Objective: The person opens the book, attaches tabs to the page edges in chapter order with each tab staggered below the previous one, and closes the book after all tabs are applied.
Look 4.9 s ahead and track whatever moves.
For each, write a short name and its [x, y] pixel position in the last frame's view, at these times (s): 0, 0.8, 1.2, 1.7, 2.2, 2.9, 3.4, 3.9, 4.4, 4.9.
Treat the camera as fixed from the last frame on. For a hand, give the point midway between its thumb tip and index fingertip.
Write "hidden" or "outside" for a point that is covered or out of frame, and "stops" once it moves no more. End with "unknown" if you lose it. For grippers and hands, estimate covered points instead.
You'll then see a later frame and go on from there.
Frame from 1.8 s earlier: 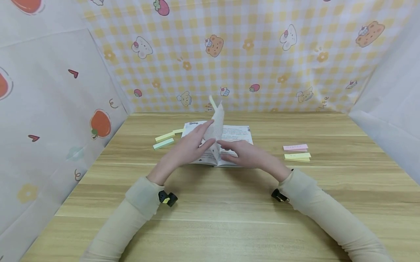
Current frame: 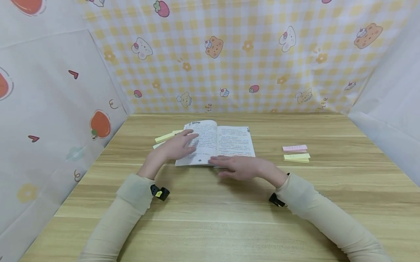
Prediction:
left hand: [194, 141] [195, 154] [193, 156] unknown
right hand: [211, 169] [210, 171] [213, 166] [224, 152] [230, 154] [234, 157] stops

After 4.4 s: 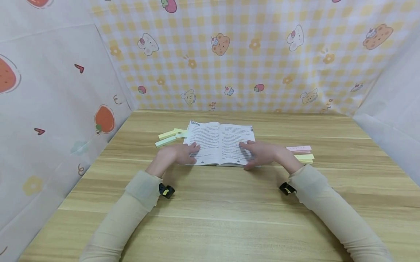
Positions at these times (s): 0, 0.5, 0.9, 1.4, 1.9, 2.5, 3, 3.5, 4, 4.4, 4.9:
right hand: [240, 155] [238, 155] [235, 153] [231, 149] [229, 142] [230, 136] [232, 131] [231, 131] [224, 135] [220, 142] [217, 147]

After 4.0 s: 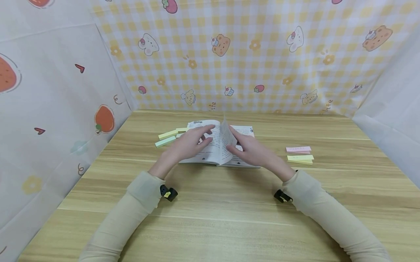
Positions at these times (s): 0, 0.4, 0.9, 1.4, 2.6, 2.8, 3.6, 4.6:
left hand: [212, 133] [215, 126] [214, 127] [206, 130] [187, 141] [186, 142] [196, 143] [200, 150]
right hand: [224, 135] [220, 142] [217, 147] [217, 152] [217, 162] [216, 164] [216, 168] [217, 169]

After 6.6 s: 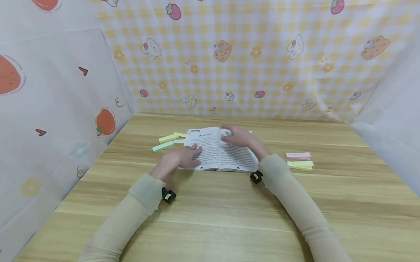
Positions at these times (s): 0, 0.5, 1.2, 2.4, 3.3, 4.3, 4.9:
right hand: [219, 132] [215, 135] [213, 138] [215, 149] [214, 154] [217, 163] [218, 167]

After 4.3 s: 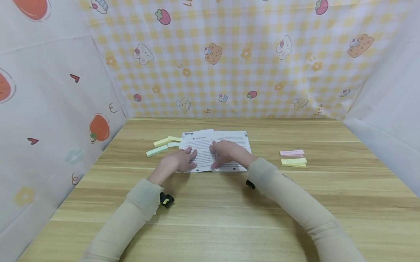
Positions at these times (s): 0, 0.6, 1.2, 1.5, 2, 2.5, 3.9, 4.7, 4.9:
right hand: [211, 164] [212, 168] [211, 169] [210, 169] [206, 161] [210, 146] [247, 118] [277, 114] [282, 118]

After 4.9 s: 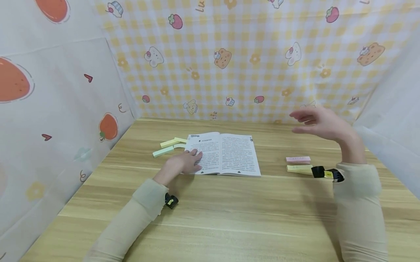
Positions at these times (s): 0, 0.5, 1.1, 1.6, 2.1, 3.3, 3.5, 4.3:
pink sticky tab pad: [298, 159] [298, 159] [298, 159] [298, 159] [298, 159] [296, 154] [295, 154] [295, 146]
right hand: [290, 123] [296, 135] [300, 144] [302, 154] [301, 160] [300, 158] [299, 156] [297, 150]

